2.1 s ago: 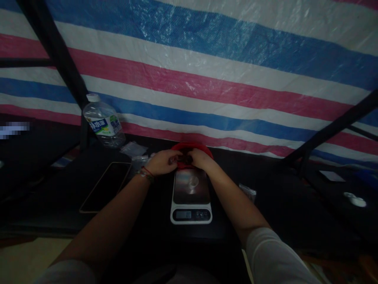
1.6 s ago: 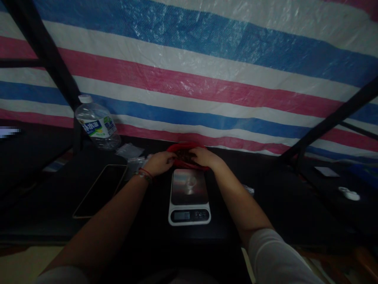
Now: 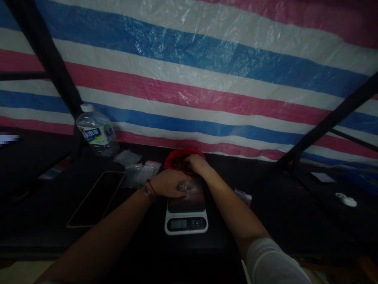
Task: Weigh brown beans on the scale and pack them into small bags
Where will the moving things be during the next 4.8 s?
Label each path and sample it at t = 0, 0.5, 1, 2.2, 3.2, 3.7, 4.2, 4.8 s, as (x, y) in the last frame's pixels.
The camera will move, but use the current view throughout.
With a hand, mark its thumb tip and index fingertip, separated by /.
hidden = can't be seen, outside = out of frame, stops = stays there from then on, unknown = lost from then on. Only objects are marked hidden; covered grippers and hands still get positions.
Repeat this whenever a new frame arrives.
small clear plastic cup: (185, 187) (177, 163) (176, 163) (172, 161) (172, 160) (174, 162) (176, 162) (173, 160)
left hand: (186, 193)/(191, 185) (180, 167)/(178, 160) (179, 165)/(178, 160) (174, 163)/(172, 160) (172, 165)/(170, 160) (174, 167)/(174, 159) (177, 166)/(176, 160) (176, 164)/(174, 157)
right hand: (187, 165)/(183, 164) (182, 155)/(177, 151) (182, 161)/(175, 154) (183, 161)/(177, 161) (184, 166)/(179, 167) (188, 167)/(183, 167) (181, 159)/(175, 156) (185, 162)/(181, 160)

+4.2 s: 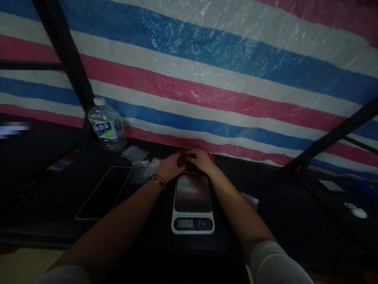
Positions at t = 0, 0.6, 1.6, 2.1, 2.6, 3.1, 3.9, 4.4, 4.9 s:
small clear plastic cup: (182, 161) (180, 159) (181, 161) (181, 161) (180, 160) (178, 161) (180, 161) (184, 161) (191, 181)
right hand: (188, 158)/(183, 155) (192, 161)/(187, 159) (188, 158)/(181, 155) (190, 156)/(185, 154) (185, 161)/(183, 151) (183, 162)/(187, 164) (187, 159)/(187, 160) (190, 162)/(186, 157) (194, 192)/(189, 185)

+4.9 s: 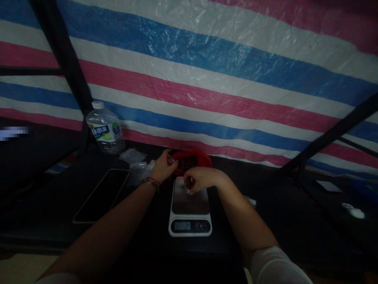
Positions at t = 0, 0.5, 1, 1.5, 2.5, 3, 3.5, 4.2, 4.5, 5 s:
small clear plastic cup: (189, 183) (190, 188) (190, 188) (190, 188) (191, 162) (191, 160) (187, 160) (191, 185) stops
small clear zip bag: (170, 159) (175, 162) (181, 164) (180, 163) (177, 162) (179, 165) (178, 165) (173, 161) (178, 164) (187, 163)
left hand: (177, 161)/(173, 150) (183, 170)/(187, 153) (184, 170)/(185, 155) (185, 168)/(183, 159) (183, 166)/(180, 158) (187, 170)/(184, 163) (185, 168)/(182, 160) (180, 162)/(176, 157) (184, 169)/(180, 160) (185, 166)/(179, 150)
right hand: (191, 194)/(186, 187) (182, 167)/(179, 171) (183, 169)/(182, 169) (190, 160)/(183, 161) (193, 169)/(186, 161) (189, 168)/(185, 157) (188, 165)/(182, 156) (188, 185)/(185, 174) (184, 168)/(181, 168) (193, 158)/(188, 159)

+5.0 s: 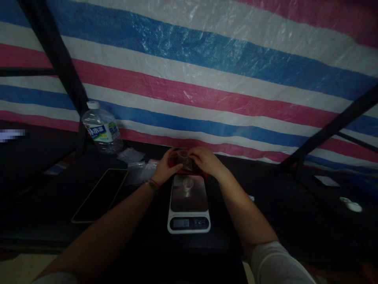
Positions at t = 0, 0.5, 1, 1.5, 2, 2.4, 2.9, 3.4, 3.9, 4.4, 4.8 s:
small clear zip bag: (184, 161) (182, 164) (182, 162) (183, 163) (182, 165) (181, 168) (184, 162) (234, 177) (232, 195) (223, 170) (223, 170)
small zip bag of brown beans: (251, 198) (251, 198) (251, 198) (251, 198) (251, 198) (251, 198) (251, 198) (251, 198) (250, 203) (240, 186) (234, 175)
empty clear zip bag: (136, 173) (136, 173) (136, 173) (136, 173) (136, 173) (136, 173) (136, 173) (136, 173) (136, 170) (136, 167) (142, 163)
left hand: (182, 164)/(177, 149) (181, 160)/(181, 157) (177, 156)/(175, 156) (178, 156)/(176, 157) (179, 158)/(178, 158) (180, 161)/(180, 160) (178, 156)/(178, 156) (189, 155)/(187, 149) (155, 174)/(157, 171) (145, 178)/(141, 179) (141, 167)/(142, 167)
right hand: (191, 155)/(186, 157) (185, 157)/(184, 158) (186, 155)/(186, 156) (186, 156)/(185, 157) (182, 159)/(182, 160) (181, 161)/(180, 162) (187, 155)/(185, 156) (241, 166)/(239, 169) (227, 206)/(228, 190) (221, 172)/(220, 161) (206, 158)/(202, 148)

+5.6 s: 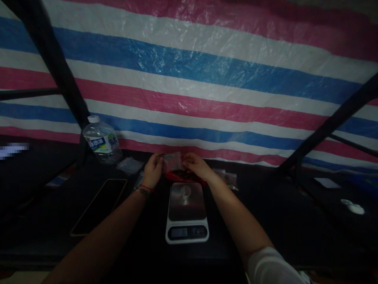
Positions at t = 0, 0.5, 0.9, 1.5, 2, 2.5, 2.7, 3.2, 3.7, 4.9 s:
empty clear zip bag: (172, 162) (171, 165) (171, 165) (172, 170) (172, 168) (172, 173) (165, 169) (153, 177) (140, 185) (140, 185)
left hand: (162, 159)/(163, 155) (162, 161)/(163, 157) (164, 162)/(165, 158) (165, 162)/(166, 158) (162, 160)/(161, 157) (179, 182)/(179, 163) (170, 177)/(172, 164) (172, 177)/(180, 175) (169, 169)/(172, 169) (182, 174)/(182, 175)
right hand: (183, 164)/(182, 160) (179, 165)/(178, 166) (179, 166)/(176, 165) (179, 170)/(176, 172) (177, 175)/(173, 165) (175, 175)/(172, 175) (185, 162)/(179, 162) (192, 172)/(183, 169) (200, 166)/(198, 163) (187, 174)/(185, 166)

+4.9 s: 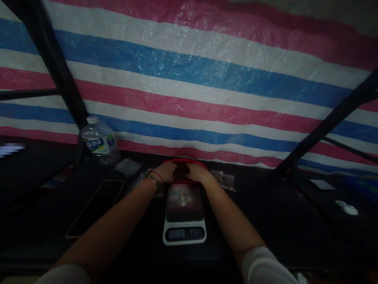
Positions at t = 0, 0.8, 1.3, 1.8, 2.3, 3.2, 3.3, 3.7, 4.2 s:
small clear plastic cup: (184, 196) (178, 168) (176, 169) (175, 171) (173, 168) (172, 169) (172, 169) (174, 168) (176, 172)
left hand: (181, 175)/(180, 176) (178, 171)/(182, 162) (178, 174)/(179, 164) (178, 174)/(181, 164) (176, 170)/(177, 161) (175, 170)/(175, 161) (175, 170)/(175, 160) (176, 171)/(177, 161) (178, 175)/(182, 166)
right hand: (185, 176)/(184, 167) (183, 172)/(180, 172) (180, 165)/(176, 164) (179, 166)/(175, 162) (186, 162)/(179, 161) (178, 178)/(175, 173) (180, 175)/(177, 174) (183, 176)/(179, 171) (183, 165)/(179, 163)

